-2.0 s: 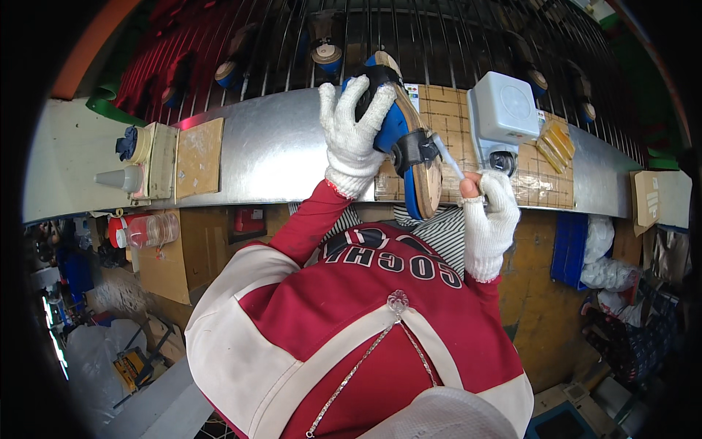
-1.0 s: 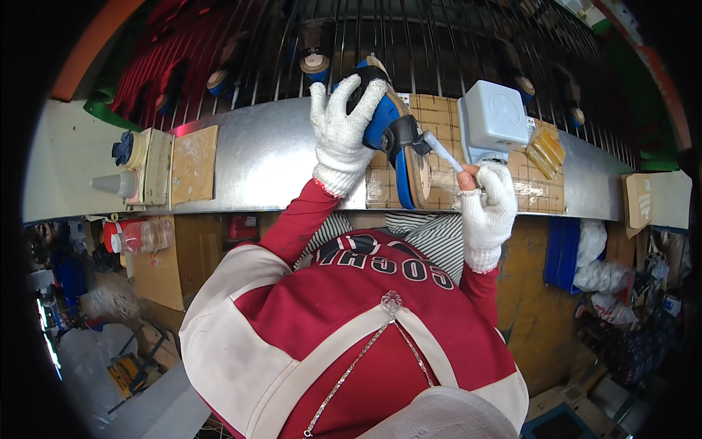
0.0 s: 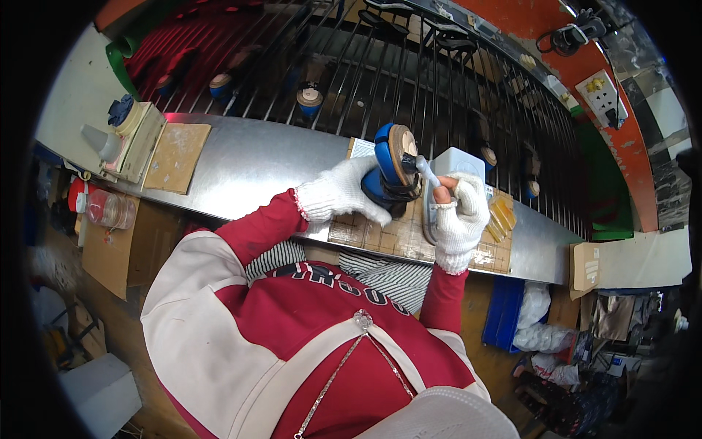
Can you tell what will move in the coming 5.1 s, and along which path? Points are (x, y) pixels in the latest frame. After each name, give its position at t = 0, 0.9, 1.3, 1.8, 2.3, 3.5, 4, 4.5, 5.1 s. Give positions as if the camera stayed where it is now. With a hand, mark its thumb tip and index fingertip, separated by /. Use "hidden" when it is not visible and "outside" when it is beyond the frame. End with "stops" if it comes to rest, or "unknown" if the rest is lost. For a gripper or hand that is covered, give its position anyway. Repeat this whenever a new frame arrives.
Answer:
pale blue glue brush: (429, 176) (444, 230) (453, 237) (449, 222) (435, 185) (443, 187) (417, 197) (408, 206) (403, 217)
black-strap sandal on blue last: (395, 167) (382, 206) (350, 186) (385, 210) (389, 210) (388, 210) (377, 206) (372, 198) (372, 190)
left hand: (388, 225)/(394, 174) (371, 225)/(390, 201) (336, 170)/(364, 178) (379, 177)/(386, 184) (391, 204)/(391, 192) (392, 178)/(400, 183) (380, 179)/(382, 177) (376, 175)/(374, 170) (383, 170)/(378, 157)
right hand: (430, 189)/(437, 181) (452, 244)/(455, 241) (463, 254)/(467, 256) (456, 240)/(461, 238) (443, 206)/(451, 203) (447, 206)/(450, 201) (425, 216)/(434, 212) (419, 222)/(429, 216) (419, 231)/(428, 223)

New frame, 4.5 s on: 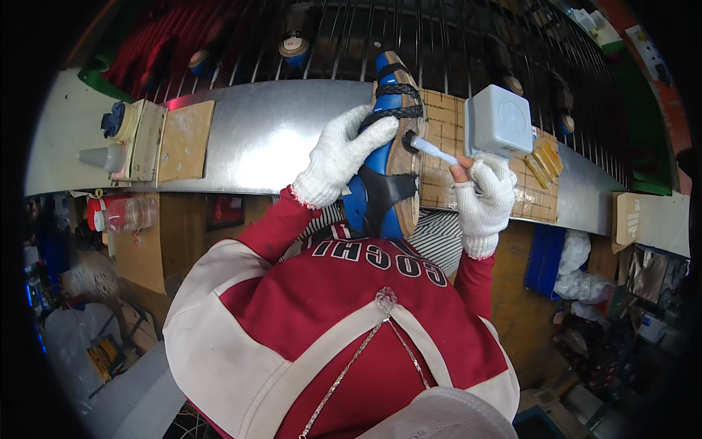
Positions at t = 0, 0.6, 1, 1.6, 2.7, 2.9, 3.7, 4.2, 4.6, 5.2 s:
pale blue glue brush: (435, 153) (430, 166) (435, 155) (423, 169) (430, 154) (424, 184) (419, 169) (416, 150) (404, 151) (394, 162)
black-strap sandal on blue last: (392, 148) (389, 139) (389, 149) (378, 141) (380, 139) (369, 136) (366, 138) (373, 130) (363, 141) (372, 143)
left hand: (391, 121)/(391, 115) (398, 115)/(393, 99) (390, 122)/(390, 108) (390, 132)/(376, 105) (377, 109)/(378, 100) (366, 104)/(363, 96) (355, 94)/(374, 102) (362, 87)/(392, 103) (391, 156)/(409, 127) (356, 111)/(388, 117)
right hand: (449, 171)/(460, 164) (450, 181)/(460, 172) (447, 175)/(449, 170) (442, 189)/(450, 179) (440, 178)/(444, 170) (436, 199)/(439, 192) (427, 184)/(433, 171) (433, 167)/(441, 153) (422, 162)/(429, 148) (429, 172)/(439, 168)

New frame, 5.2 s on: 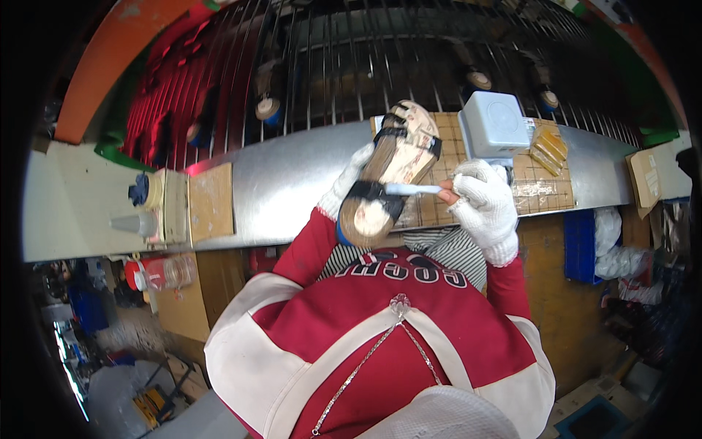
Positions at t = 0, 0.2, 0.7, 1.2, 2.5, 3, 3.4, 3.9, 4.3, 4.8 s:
pale blue glue brush: (414, 189) (452, 123) (483, 141) (506, 50) (521, 187) (512, 187) (514, 200) (471, 159) (470, 125) (465, 140)
black-strap sandal on blue last: (391, 176) (399, 171) (368, 103) (366, 67) (353, 72) stops
black-strap sandal on blue last: (473, 70) (473, 70) (473, 70) (473, 70) (369, 181) (349, 173) (391, 183) (433, 178) (422, 179) (421, 173)
left hand: (369, 150)/(399, 149) (370, 151)/(404, 148) (357, 106)/(382, 110) (346, 89)/(364, 88) (347, 180)/(382, 142) (335, 177)/(286, 183) (365, 106)/(423, 133) (428, 173)/(428, 150) (415, 178)/(417, 155) (413, 173)/(419, 150)
right hand: (447, 191)/(455, 184) (470, 149)/(478, 146) (491, 160)/(494, 156) (499, 65)/(505, 73) (529, 205)/(534, 205) (523, 205)/(528, 203) (523, 209)/(519, 216) (485, 181)/(493, 171) (486, 149)/(494, 140) (489, 157)/(498, 146)

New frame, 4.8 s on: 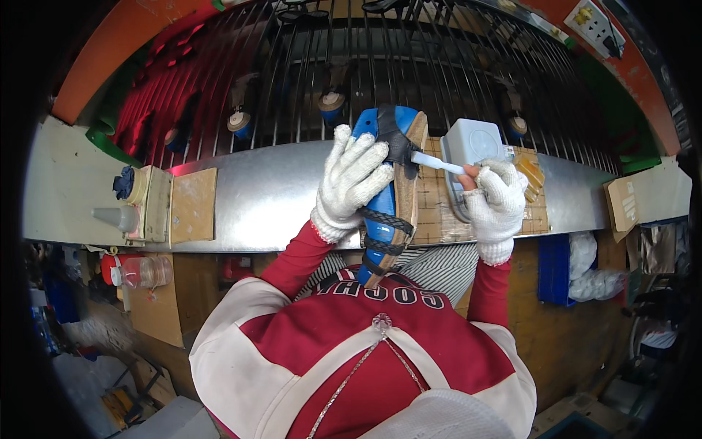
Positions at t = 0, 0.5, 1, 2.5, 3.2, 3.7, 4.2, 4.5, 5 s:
pale blue glue brush: (437, 164) (449, 157) (435, 169) (431, 189) (421, 192) (423, 196) (425, 198) (431, 198) (433, 189)
black-strap sandal on blue last: (392, 193) (395, 185) (387, 178) (380, 158) (367, 154) (372, 154) (374, 152) (380, 151) (388, 149)
left hand: (384, 192)/(390, 171) (390, 181)/(391, 167) (382, 172)/(393, 165) (383, 157)/(376, 135) (371, 151)/(367, 128) (373, 148)/(368, 121) (369, 145)/(362, 113) (373, 143)/(365, 111) (376, 144)/(369, 108)
right hand: (458, 180)/(468, 170) (468, 175)/(475, 168) (457, 193)/(466, 184) (440, 211)/(438, 209) (436, 214)/(441, 207) (432, 223)/(434, 218) (430, 219)/(437, 211) (435, 222)/(438, 216) (435, 211)/(441, 203)

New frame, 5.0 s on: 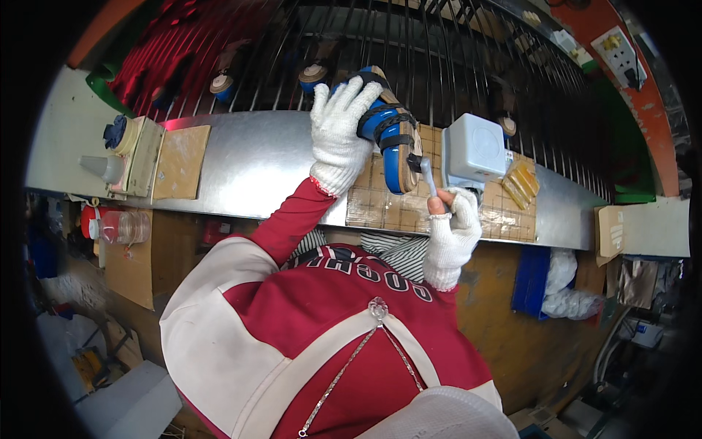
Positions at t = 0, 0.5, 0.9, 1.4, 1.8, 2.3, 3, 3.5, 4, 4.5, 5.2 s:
pale blue glue brush: (429, 177) (445, 149) (448, 150) (445, 192) (478, 211) (474, 214) (437, 152) (451, 160) (443, 154) (435, 165) (436, 184)
black-strap sandal on blue last: (388, 130) (411, 139) (415, 153) (407, 195) (383, 173) (373, 166) (392, 182) (398, 176) (396, 174) (395, 170) (395, 151)
left hand: (377, 123)/(378, 84) (403, 172)/(396, 120) (400, 215)/(413, 168) (394, 241)/(413, 206) (348, 125)/(392, 137) (343, 127)/(379, 138) (389, 178)/(391, 160) (391, 147)/(406, 151) (392, 144)/(403, 146) (389, 137)/(399, 142) (388, 112)/(402, 121)
right hand: (428, 199)/(435, 192) (445, 169)/(454, 160) (449, 167)/(457, 159) (447, 203)/(456, 194) (487, 231)/(491, 231) (485, 226)/(488, 230) (450, 178)/(458, 171) (460, 176)/(467, 168) (452, 177)/(459, 171) (446, 185)/(455, 178) (446, 195)/(455, 186)

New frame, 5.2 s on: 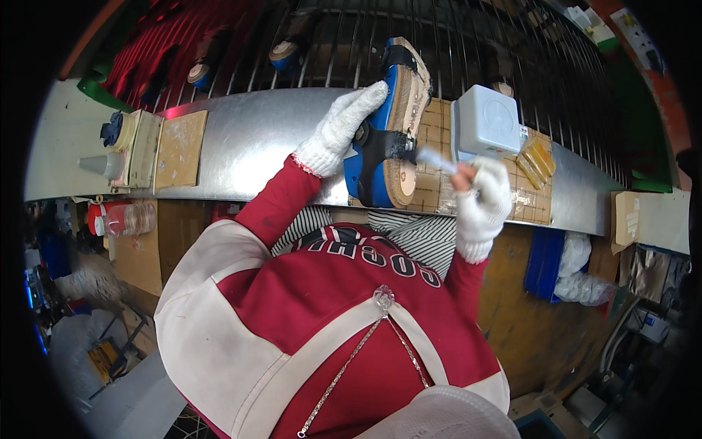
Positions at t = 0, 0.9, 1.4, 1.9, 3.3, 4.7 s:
pale blue glue brush: (437, 161) (407, 161) (415, 162) (391, 150) (388, 144) (479, 125)
black-strap sandal on blue last: (391, 126) (358, 126) (368, 128) (355, 149) (380, 125) (366, 124)
left hand: (378, 84)/(399, 93) (345, 97)/(351, 96) (354, 83)/(378, 94) (373, 160)/(400, 131) (383, 141)/(410, 119) (356, 110)/(387, 137)
right hand: (449, 173)/(458, 164) (425, 180)/(433, 172) (426, 177)/(433, 164) (409, 162)/(415, 147) (425, 155)/(431, 142) (492, 136)/(495, 127)

